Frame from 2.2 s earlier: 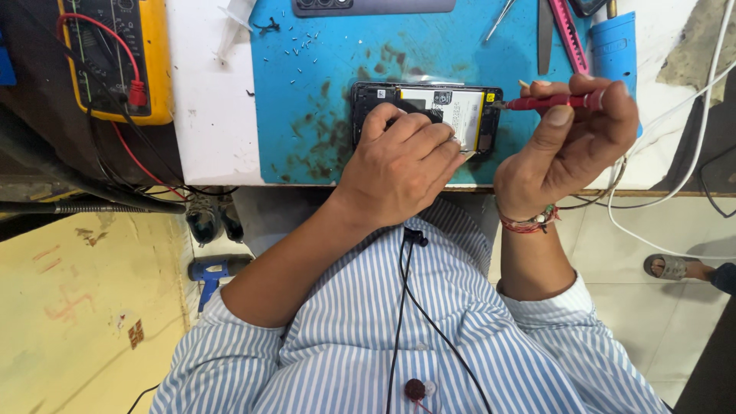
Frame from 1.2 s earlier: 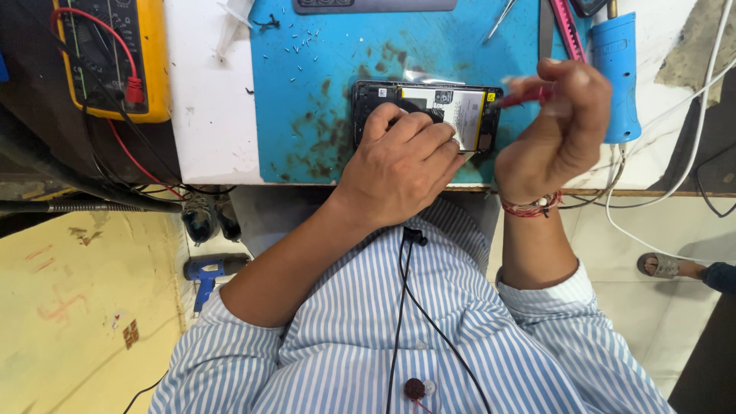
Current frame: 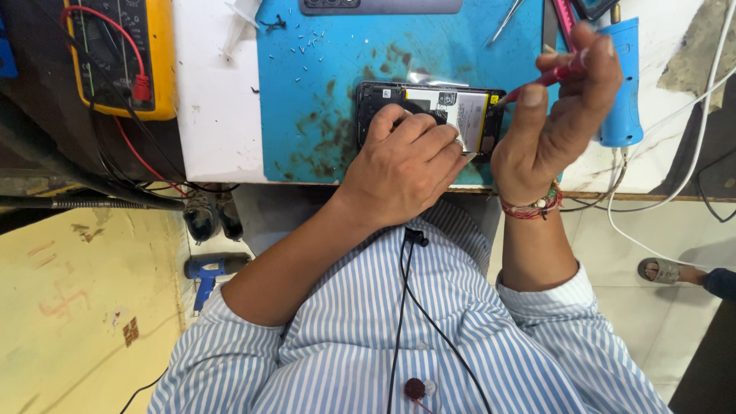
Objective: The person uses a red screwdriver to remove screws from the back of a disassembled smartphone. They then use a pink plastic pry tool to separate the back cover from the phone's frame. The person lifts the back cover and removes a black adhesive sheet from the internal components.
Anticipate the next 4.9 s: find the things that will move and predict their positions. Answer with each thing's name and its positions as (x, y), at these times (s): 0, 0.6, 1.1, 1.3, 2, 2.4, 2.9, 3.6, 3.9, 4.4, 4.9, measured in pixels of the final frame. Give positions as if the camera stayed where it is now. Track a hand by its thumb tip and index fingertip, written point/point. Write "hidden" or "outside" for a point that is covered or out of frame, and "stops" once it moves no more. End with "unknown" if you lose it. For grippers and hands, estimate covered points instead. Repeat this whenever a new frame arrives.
red screwdriver: (545, 79) (563, 145) (542, 152) (535, 155) (528, 144) (540, 149) (539, 59) (527, 56) stops
opened smartphone: (430, 117) (431, 117) (429, 117) (429, 116) (428, 116) (431, 115) (426, 118) (429, 126) (435, 111) (393, 122) (388, 171)
black cover with adhesive sheet: (391, 100) (391, 100) (391, 100) (391, 100) (391, 100) (391, 100) (391, 100) (405, 117) (417, 97) (375, 112) hidden
left hand: (461, 160)/(453, 147) (455, 165)/(445, 158) (466, 166)/(456, 150) (466, 167)/(460, 151) (464, 165)/(458, 150) (470, 172)/(469, 149) (278, 68)/(278, 22) (404, 202)/(399, 190) (430, 199)/(436, 176) (416, 157)/(414, 130) (420, 178)/(423, 153)
right hand: (547, 90)/(615, 55) (585, 152)/(643, 133) (561, 157)/(609, 140) (544, 161)/(589, 152) (538, 152)/(585, 130) (569, 158)/(623, 137) (533, 64)/(539, 38) (460, 178)/(491, 116) (454, 168)/(513, 131) (461, 157)/(516, 136) (461, 165)/(504, 152)

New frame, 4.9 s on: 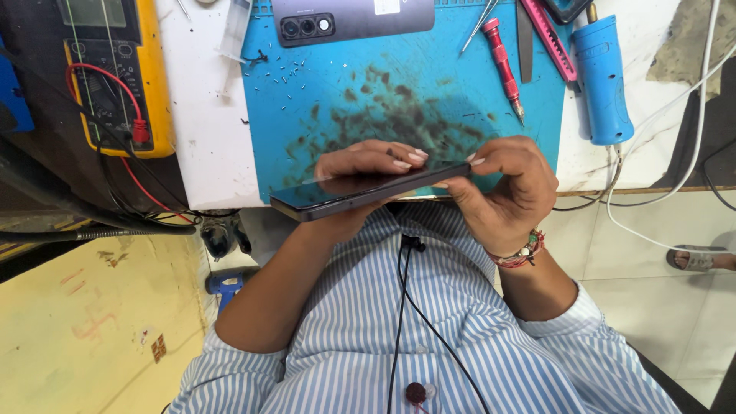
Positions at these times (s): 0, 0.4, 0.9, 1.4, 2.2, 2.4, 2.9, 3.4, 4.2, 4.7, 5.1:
opened smartphone: (373, 190) (370, 202) (369, 202) (371, 198) (357, 120) (360, 105) (373, 92) (372, 94) (410, 120) (431, 134) (385, 104)
black cover with adhesive sheet: hidden hidden hidden hidden (322, 121) (326, 103) (339, 94) (340, 97) (381, 145) (425, 183) (400, 156)
left hand: (400, 195)/(401, 171) (381, 207)/(403, 183) (395, 196)/(407, 179) (411, 197)/(414, 174) (383, 141)/(381, 123) (386, 129)/(382, 111) (403, 121)/(397, 104) (406, 124)/(398, 107) (244, 174)/(380, 121) (426, 139)/(437, 119) (385, 114)/(387, 93)
right hand: (441, 179)/(481, 163) (442, 187)/(479, 175) (441, 177)/(472, 168) (441, 196)/(455, 186) (411, 161)/(435, 152) (415, 155)/(437, 160) (425, 149)/(447, 151) (427, 150)/(451, 151) (497, 101)/(510, 111) (475, 97)/(509, 75) (428, 177)/(447, 151)

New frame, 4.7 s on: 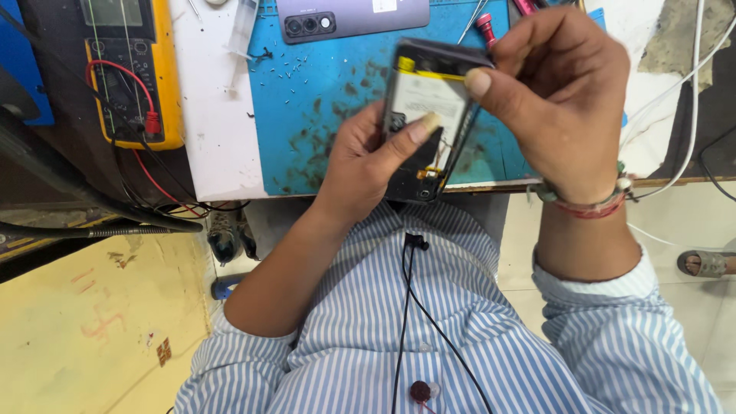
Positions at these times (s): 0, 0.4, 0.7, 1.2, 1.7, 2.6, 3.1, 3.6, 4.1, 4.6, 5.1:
opened smartphone: (428, 124) (383, 96) (376, 97) (358, 92) (351, 78) (409, 191) (403, 202) (400, 196) (395, 194) stops
pink utility knife: (524, 7) (524, 7) (524, 7) (524, 7) (524, 7) (545, 34) (531, 41) (530, 181) (505, 195) (494, 212) (502, 193)
black cover with adhesive sheet: (416, 161) (394, 141) (390, 139) (386, 125) (387, 104) (410, 161) (401, 171) (397, 165) stops
left hand: (422, 128)/(434, 110) (382, 106)/(384, 85) (374, 108)/(376, 94) (357, 102)/(357, 84) (338, 111)/(343, 91) (409, 181)/(424, 165) (407, 185)/(418, 169) (404, 183)/(415, 169) (402, 183)/(415, 164) (412, 186)/(413, 168) (411, 189)/(417, 169)
right hand: (468, 83)/(500, 60) (426, 167)/(444, 140) (418, 172)/(443, 161) (414, 154)/(447, 142) (410, 147)/(442, 103) (537, 68)/(551, 47) (559, 76)/(565, 54) (514, 182)/(505, 153) (483, 190)/(475, 161) (465, 185)/(463, 163) (475, 186)/(466, 166)

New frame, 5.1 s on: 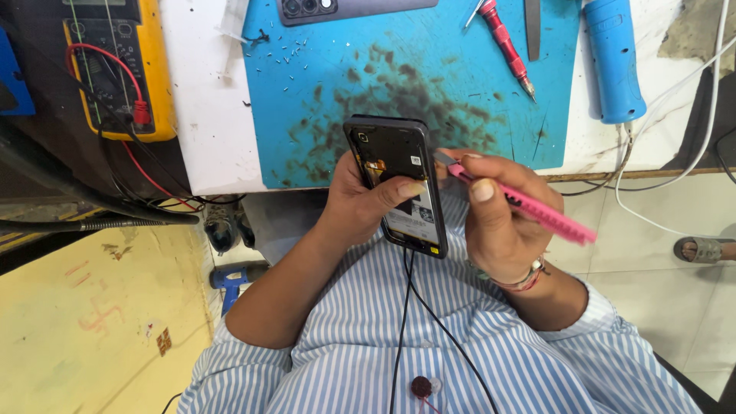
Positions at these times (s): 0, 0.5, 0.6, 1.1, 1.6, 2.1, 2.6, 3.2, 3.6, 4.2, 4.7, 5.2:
opened smartphone: (398, 186) (404, 196) (407, 190) (406, 184) (388, 130) (367, 98) (352, 104) (372, 92) (393, 119) (430, 148) (443, 131) (429, 115)
pink utility knife: (520, 202) (487, 155) (521, 144) (495, 159) (508, 63) (461, 8) (441, 17) hidden hidden hidden hidden hidden
black phone frame: hidden hidden hidden hidden hidden hidden hidden hidden hidden (430, 148) (445, 133) (443, 117)
black cover with adhesive sheet: (396, 162) (404, 169) (408, 163) (412, 156) (388, 102) (359, 63) (338, 68) (359, 73) (395, 92) (433, 122) (457, 103) (456, 106)
left hand: (414, 187)/(421, 165) (415, 191)/(421, 169) (418, 186)/(422, 162) (419, 177)/(426, 153) (404, 119)/(404, 101) (378, 78)/(377, 58) (349, 86)/(356, 65) (285, 92)/(358, 71) (393, 117)/(381, 76) (432, 156)/(413, 100) (441, 143)/(434, 72) (447, 132)/(443, 52)
right hand: (482, 186)/(473, 164) (498, 140)/(470, 143) (524, 134)/(495, 134) (455, 177)/(477, 148) (444, 81)/(450, 65) (429, 12)/(415, 11) (445, 29)/(447, 12) (383, 180)/(418, 109) (416, 168)/(449, 129) (459, 134)/(478, 126) (475, 130)/(496, 113) (510, 120)/(488, 129)

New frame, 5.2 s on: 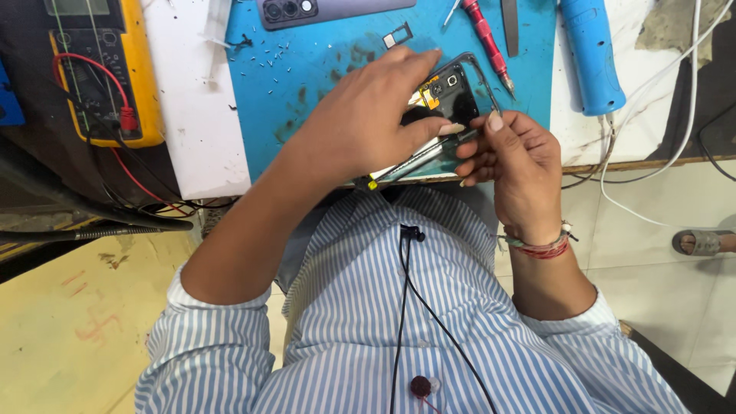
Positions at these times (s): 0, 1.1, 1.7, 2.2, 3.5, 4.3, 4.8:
opened smartphone: (420, 115) (403, 127) (392, 125) (396, 126) (383, 126) (392, 121) (391, 123)
black phone frame: (435, 117) (379, 52) stops
black cover with adhesive sheet: (446, 106) (426, 116) (413, 120) (415, 118) (377, 123) (394, 115) (423, 106)
left hand: (438, 132)/(432, 53) (413, 176)/(394, 133) (389, 167)/(363, 113) (393, 166)/(360, 107) stops
right hand: (500, 118)/(479, 128) (469, 124)/(475, 110) (457, 135)/(454, 114) (478, 121)/(452, 104) (421, 103)/(406, 73) (428, 109)/(423, 66) (429, 110)/(449, 97)

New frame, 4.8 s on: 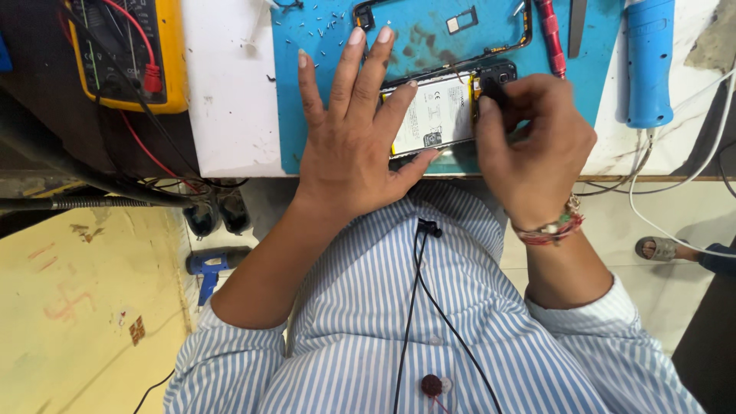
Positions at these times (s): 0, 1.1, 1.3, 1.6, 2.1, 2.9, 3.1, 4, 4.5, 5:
opened smartphone: (443, 110) (450, 106) (445, 108) (445, 108) (449, 109) (450, 109) (450, 107) (435, 122) (428, 140) (431, 148)
black cover with adhesive sheet: (495, 97) (511, 107) (509, 111) (547, 98) (611, 30) stops
left hand: (434, 151)/(408, 88) (456, 149)/(479, 112) (454, 147)/(479, 110) (446, 142)/(490, 104) (458, 153)/(460, 117) (454, 152)/(449, 99) (451, 154)/(448, 92) (417, 189)/(419, 117) (404, 189)/(413, 121) (392, 175)/(404, 136)
right hand: (487, 101)/(515, 91) (494, 128)/(536, 90) (475, 139)/(530, 87) (520, 120)/(550, 112) (517, 92)/(525, 79) (562, 33)/(563, 34) (578, 53)/(585, 50) (503, 180)/(525, 125) (456, 190)/(502, 142) (476, 175)/(502, 149)

